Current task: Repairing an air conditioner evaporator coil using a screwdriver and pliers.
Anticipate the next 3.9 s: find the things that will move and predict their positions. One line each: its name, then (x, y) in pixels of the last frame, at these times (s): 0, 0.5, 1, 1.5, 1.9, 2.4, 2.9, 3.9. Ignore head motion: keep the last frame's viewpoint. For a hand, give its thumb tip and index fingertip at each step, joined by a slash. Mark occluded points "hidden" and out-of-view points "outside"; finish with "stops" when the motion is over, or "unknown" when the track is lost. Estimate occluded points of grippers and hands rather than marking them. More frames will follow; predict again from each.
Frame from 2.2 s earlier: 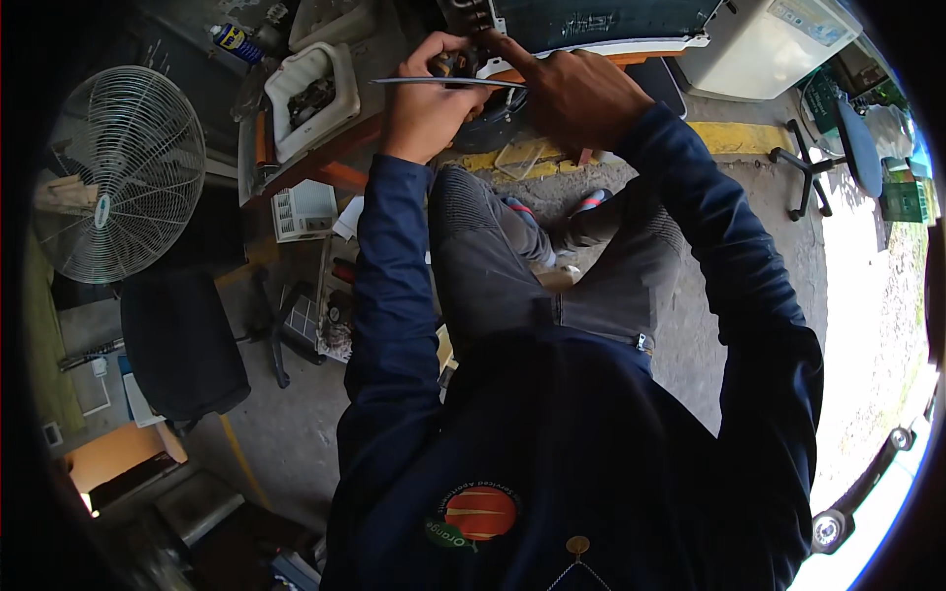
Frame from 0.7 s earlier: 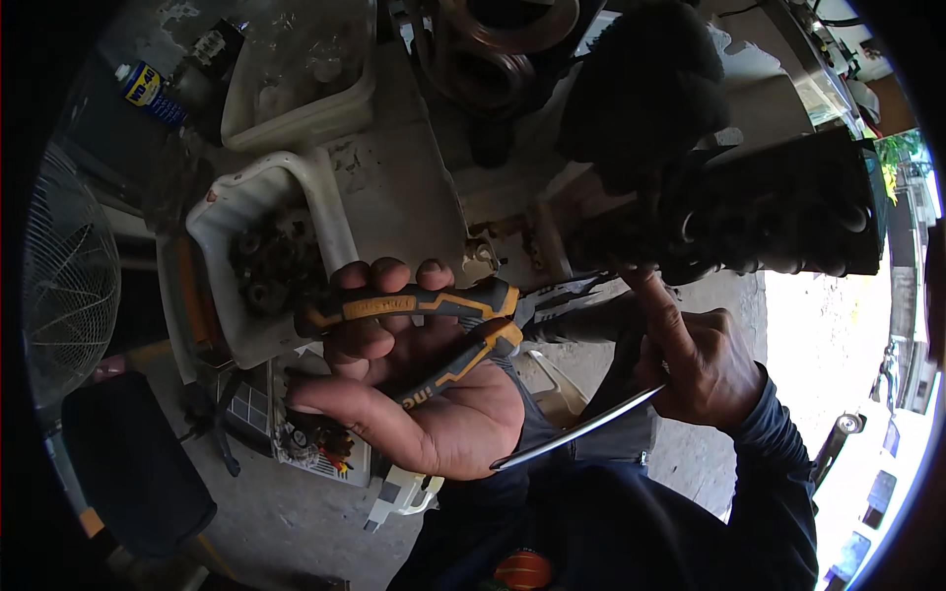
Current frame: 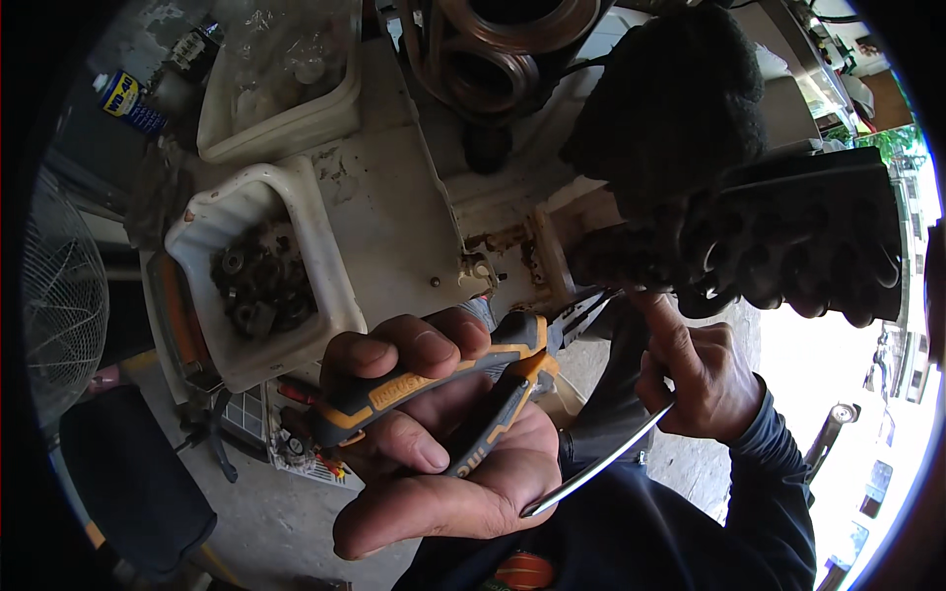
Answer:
yellow and black long-nose pliers: (495, 362) (498, 362) (525, 393) (549, 325) (542, 309) (531, 284) (514, 302) (517, 320)
long screwdriver with yellow and black handle: (633, 440) (630, 437) (612, 367) (597, 293) (663, 342) (595, 416) (592, 438) (584, 497)
left hand: (331, 542)/(461, 471) (320, 533)/(419, 418) (292, 443)/(398, 403) (362, 337)/(406, 327) (381, 298)/(398, 301) (565, 255)/(545, 242) (564, 278)/(548, 258) (559, 287)/(541, 265)
right hand: (664, 358)/(638, 282) (659, 358)/(636, 283) (639, 342)/(622, 254) (614, 301)/(598, 238) (639, 376)/(626, 350) (618, 428)/(612, 428) (567, 450)/(553, 434) (460, 286)/(429, 255)

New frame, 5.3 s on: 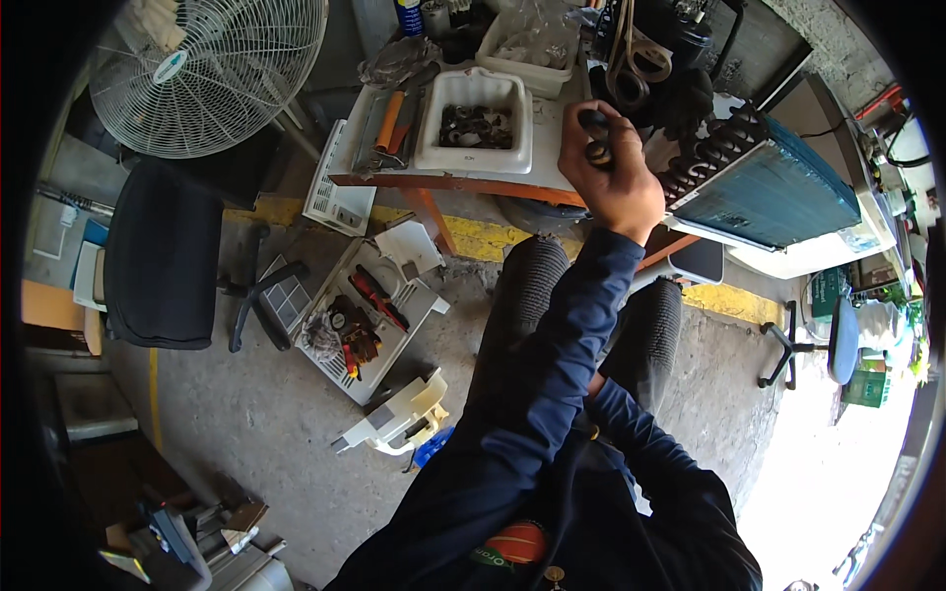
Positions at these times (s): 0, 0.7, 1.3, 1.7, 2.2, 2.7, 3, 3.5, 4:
yellow and black long-nose pliers: (596, 139) (586, 136) (583, 132) (568, 110) (622, 170) (617, 167) (614, 165) (611, 165) (601, 156)
long screwdriver with yellow and black handle: (594, 431) (592, 426) (635, 417) (678, 405) (696, 412) (707, 418) stops
left hand: (613, 132)/(612, 122) (611, 131)/(606, 121) (608, 128)/(606, 121) (591, 118)/(589, 112) (586, 109)/(587, 104) (579, 105)/(585, 102) (576, 102)/(582, 100) (572, 104)/(580, 105) (564, 91)/(571, 92)
right hand: (530, 353)/(521, 347) (498, 428)/(487, 406) (556, 405)/(542, 388) (691, 365)/(698, 363) (725, 373)/(724, 364) (737, 386)/(734, 380) (737, 392)/(733, 385) (732, 389)/(725, 380) (734, 391)/(729, 378)

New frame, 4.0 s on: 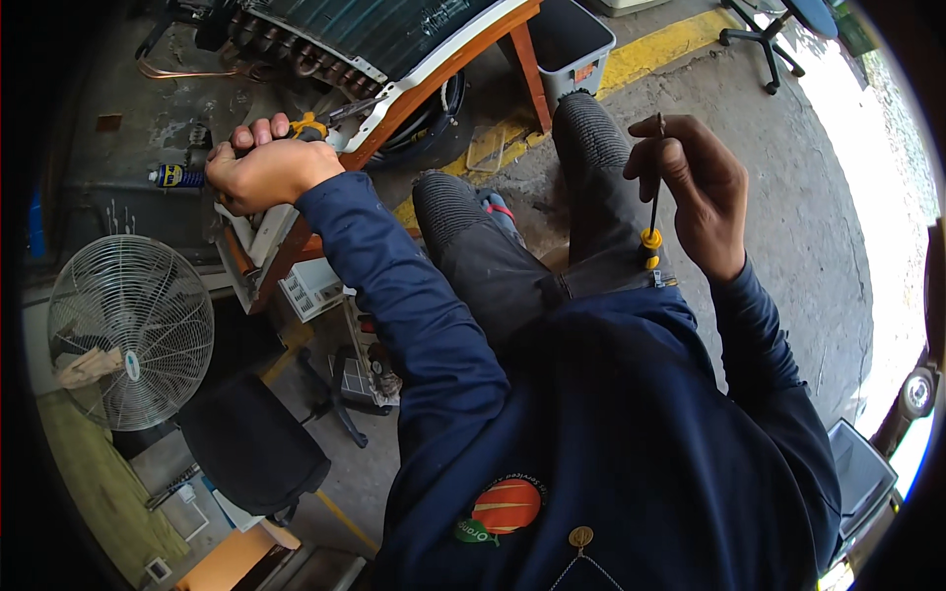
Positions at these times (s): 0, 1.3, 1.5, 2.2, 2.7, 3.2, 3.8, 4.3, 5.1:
long screwdriver with yellow and black handle: (653, 214) (492, 200) (491, 199) (507, 197) (511, 191) (510, 189) (506, 198) (498, 183) (508, 198)
left hand: (225, 154)/(227, 148) (230, 153)/(239, 151) (233, 152)/(240, 150) (250, 155)/(244, 151) (263, 153)/(250, 148) (262, 155)/(249, 147) (265, 144)/(246, 149) stops
right hand: (652, 147)/(638, 135) (525, 261)/(505, 220) (522, 256)/(503, 218) (549, 233)/(531, 221) (562, 240)/(538, 229) (555, 243)/(537, 228) (545, 257)/(530, 215) (544, 259)/(523, 217) (560, 275)/(534, 222)

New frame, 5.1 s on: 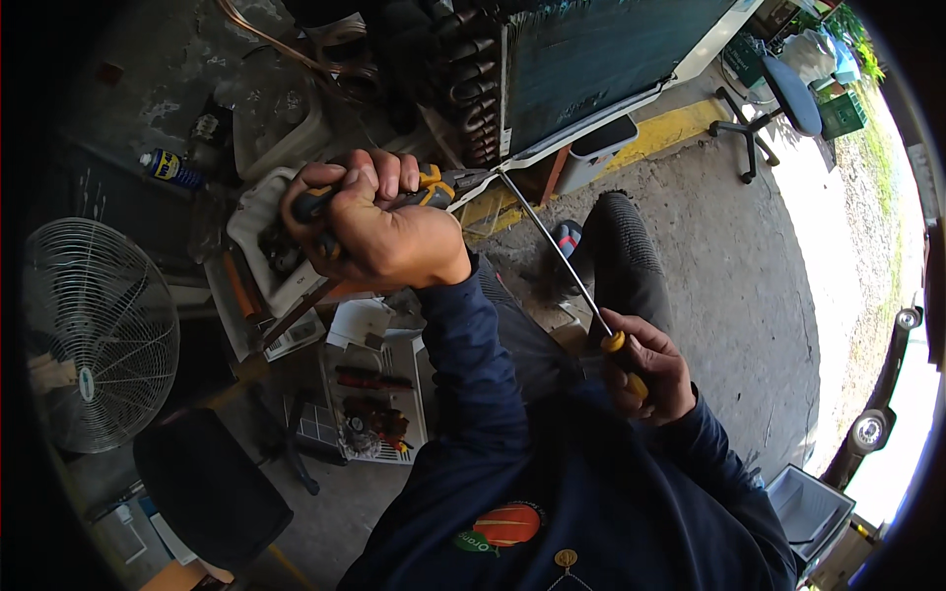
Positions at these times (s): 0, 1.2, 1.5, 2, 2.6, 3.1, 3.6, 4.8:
yellow and black long-nose pliers: (424, 186) (427, 183) (424, 186) (428, 185) (430, 185) (430, 185) (366, 250) (442, 245)
left hand: (362, 181)/(338, 177) (360, 173)/(335, 170) (359, 178)/(337, 173) (365, 176)/(343, 171) (370, 171)/(349, 168) (374, 170)/(346, 167) (290, 271)/(265, 237) (471, 247)/(441, 193)
right hand: (627, 369)/(607, 322) (620, 368)/(617, 340) (625, 364)/(615, 343) (642, 348)/(621, 346) (634, 349)/(632, 336) (631, 356)/(631, 332) (628, 355)/(614, 338) (628, 364)/(612, 348)

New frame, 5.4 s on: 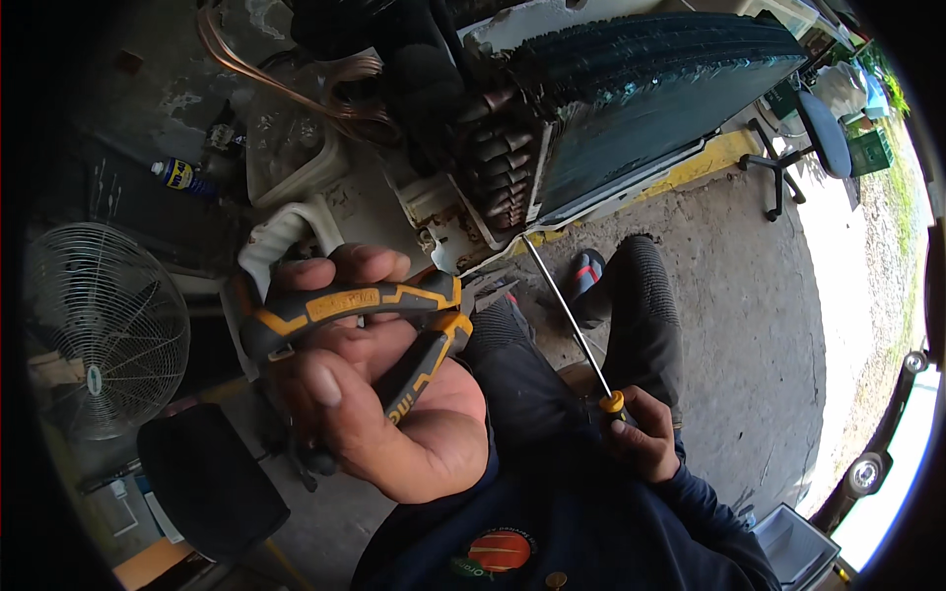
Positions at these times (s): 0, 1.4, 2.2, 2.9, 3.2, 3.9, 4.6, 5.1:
yellow and black long-nose pliers: (429, 313) (525, 242) (516, 240) (513, 238) (518, 239) (531, 262) (490, 296) (453, 287)
long screwdriver with yellow and black handle: (587, 355) (557, 362) (557, 366) (561, 367) (569, 371) (590, 405) (692, 322) (765, 218)
left hand: (296, 392)/(365, 303) (414, 215)/(382, 199) (348, 197)/(384, 181) (347, 204)/(371, 179) (349, 192)/(385, 179) (402, 234)/(389, 191) (499, 285)/(463, 238) (484, 254)/(423, 253)
right hand: (613, 428)/(606, 410) (600, 431)/(582, 417) (595, 420)/(573, 413) (599, 420)/(569, 422) (610, 410)/(580, 428) (639, 435)/(615, 449) (680, 348)/(680, 354) (734, 218)/(725, 198)

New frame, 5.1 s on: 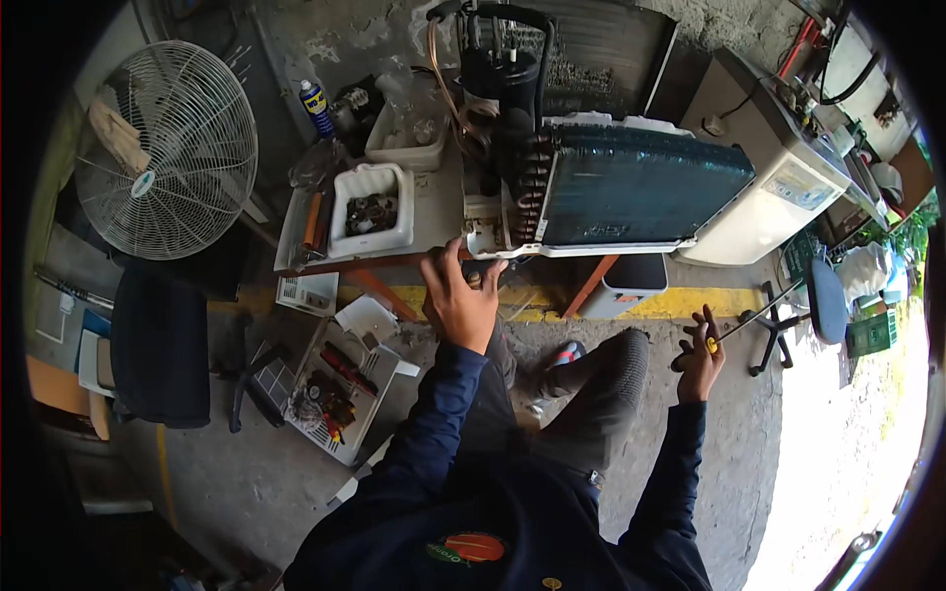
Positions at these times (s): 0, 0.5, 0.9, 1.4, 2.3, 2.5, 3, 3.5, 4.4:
yellow and black long-nose pliers: (473, 275) (493, 284) (479, 279) (472, 282) (553, 374) (604, 407) (613, 405) (612, 401) (608, 395)
long screwdriver with yellow and black handle: (730, 331) (732, 269) (737, 278) (735, 283) (578, 384) (599, 402) (607, 402) (606, 398) (604, 390)
air conditioner unit with blue finned coil: (599, 177) (616, 183) (599, 183) (565, 175) (547, 171) stops
small metal screw: hidden hidden hidden hidden hidden hidden (380, 206) (338, 187) (390, 144)
left hand: (503, 264)/(466, 240) (515, 265)/(479, 240) (501, 273)/(476, 236) (488, 268)/(453, 234) (533, 339)/(541, 332) (420, 261)/(417, 248) (368, 209)/(367, 200) (336, 194)/(336, 194) (382, 144)/(380, 146)
right hand: (703, 324)/(701, 309) (711, 257)/(698, 252) (719, 263)/(707, 268) (711, 275)/(701, 274) (581, 422)/(579, 376) (610, 439)/(612, 396) (612, 434)/(621, 396) stops

